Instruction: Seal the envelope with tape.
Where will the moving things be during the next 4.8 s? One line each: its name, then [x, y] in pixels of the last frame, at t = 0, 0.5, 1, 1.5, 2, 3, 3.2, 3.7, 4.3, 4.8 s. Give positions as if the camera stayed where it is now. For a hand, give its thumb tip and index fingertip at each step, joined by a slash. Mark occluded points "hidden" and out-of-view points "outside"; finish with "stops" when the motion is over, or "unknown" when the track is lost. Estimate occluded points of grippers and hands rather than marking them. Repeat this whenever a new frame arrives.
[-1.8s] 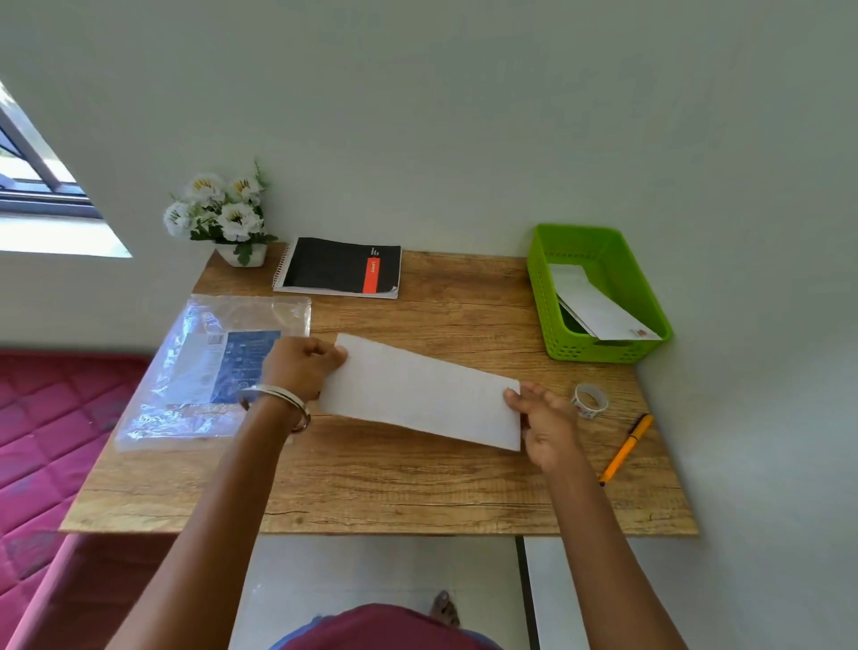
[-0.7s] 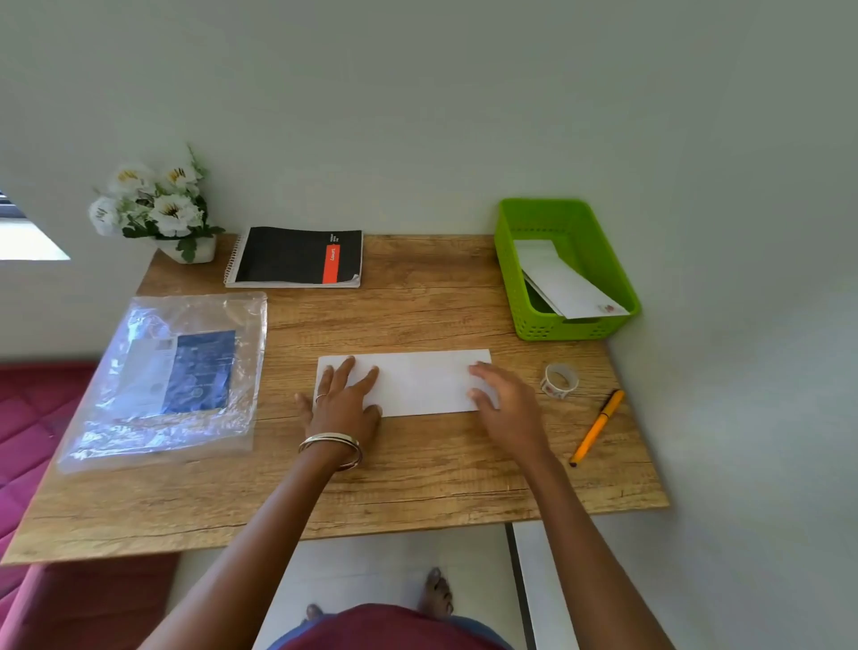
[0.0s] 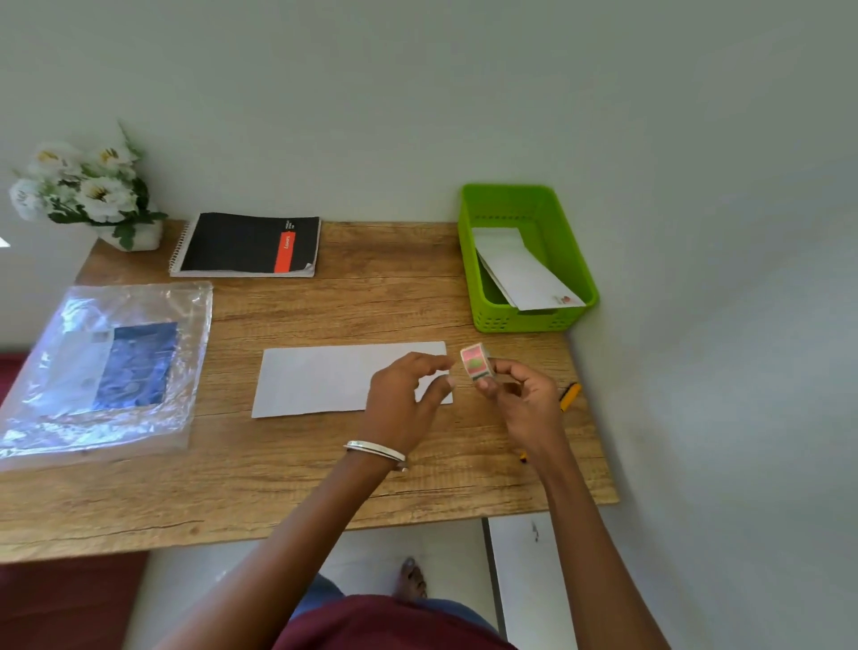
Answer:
roll of patterned tape: [476, 362] [407, 362] [389, 353] [379, 360] [408, 371] [504, 367] stops
small piece of patterned tape: hidden hidden hidden hidden [383, 358] [373, 347] [386, 350] [440, 359] stops
left hand: [451, 374]/[455, 356] [394, 341]/[396, 340] [382, 353]/[381, 338] [366, 352]/[363, 356] [373, 351]/[377, 360] [376, 351]/[380, 355] [379, 369]/[383, 369] [393, 384]/[397, 364] [393, 387]/[407, 347] [412, 365]/[415, 341]
right hand: [477, 378]/[476, 363] [414, 385]/[414, 364] [391, 369]/[390, 353] [383, 371]/[384, 355] [407, 370]/[408, 359] [373, 356]/[377, 346] [388, 350]/[388, 349] [446, 346]/[444, 341] [432, 349]/[456, 338] [429, 347]/[461, 332]

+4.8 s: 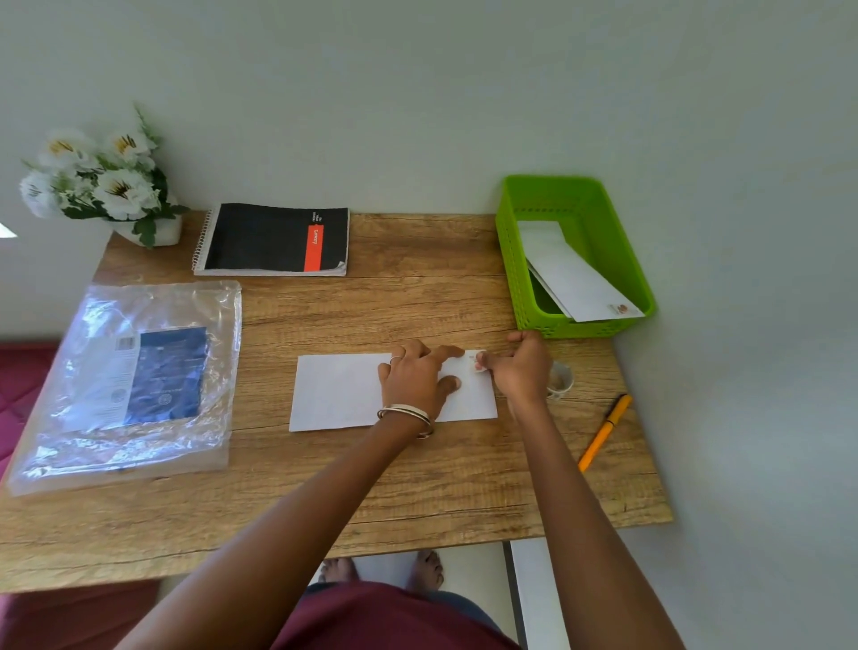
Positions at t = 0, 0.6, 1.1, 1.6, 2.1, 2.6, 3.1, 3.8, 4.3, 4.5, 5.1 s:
right hand: [472, 354]/[505, 338] [473, 358]/[506, 340] [475, 358]/[502, 343] [472, 361]/[495, 348] [474, 370]/[495, 352] [468, 365]/[494, 342] [476, 346]/[493, 350] [473, 359]/[496, 349] stops

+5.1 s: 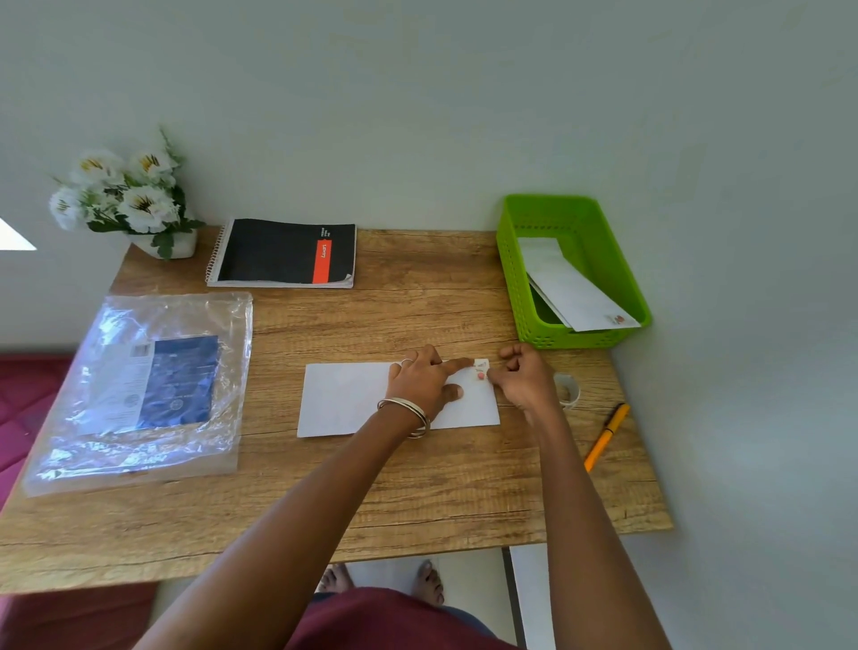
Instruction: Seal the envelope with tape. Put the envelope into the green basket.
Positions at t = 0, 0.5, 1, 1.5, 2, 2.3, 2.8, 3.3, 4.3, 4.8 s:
white envelope: [381, 395] [381, 395] [398, 397] [394, 398] [417, 368] [434, 328] [612, 249] [578, 276] stops
roll of patterned tape: [566, 390] [566, 390] [566, 390] [566, 390] [566, 390] [566, 390] [566, 390] [566, 390] [548, 390] [410, 307]
orange pen: [605, 438] [605, 438] [605, 438] [605, 438] [605, 438] [605, 438] [605, 438] [605, 438] [603, 419] [472, 308]
small piece of patterned tape: [481, 370] [481, 370] [480, 372] [475, 374] [493, 387] [511, 372] [682, 312] [657, 312] [618, 312] [618, 312]
left hand: [459, 383]/[466, 353] [460, 384]/[462, 350] [388, 382]/[377, 352] [319, 397]/[283, 368] [362, 336]/[366, 312] [372, 266]/[375, 237] [390, 258]/[395, 250] [456, 312]/[465, 310] [560, 409]/[544, 364] [428, 326]/[405, 289]
right hand: [479, 370]/[499, 355] [464, 368]/[497, 359] [467, 386]/[500, 383] [466, 394]/[485, 397] [471, 380]/[493, 370] [496, 373]/[499, 360] [654, 299]/[658, 295] [607, 288]/[622, 300] [595, 424]/[598, 421] [472, 323]/[470, 306]

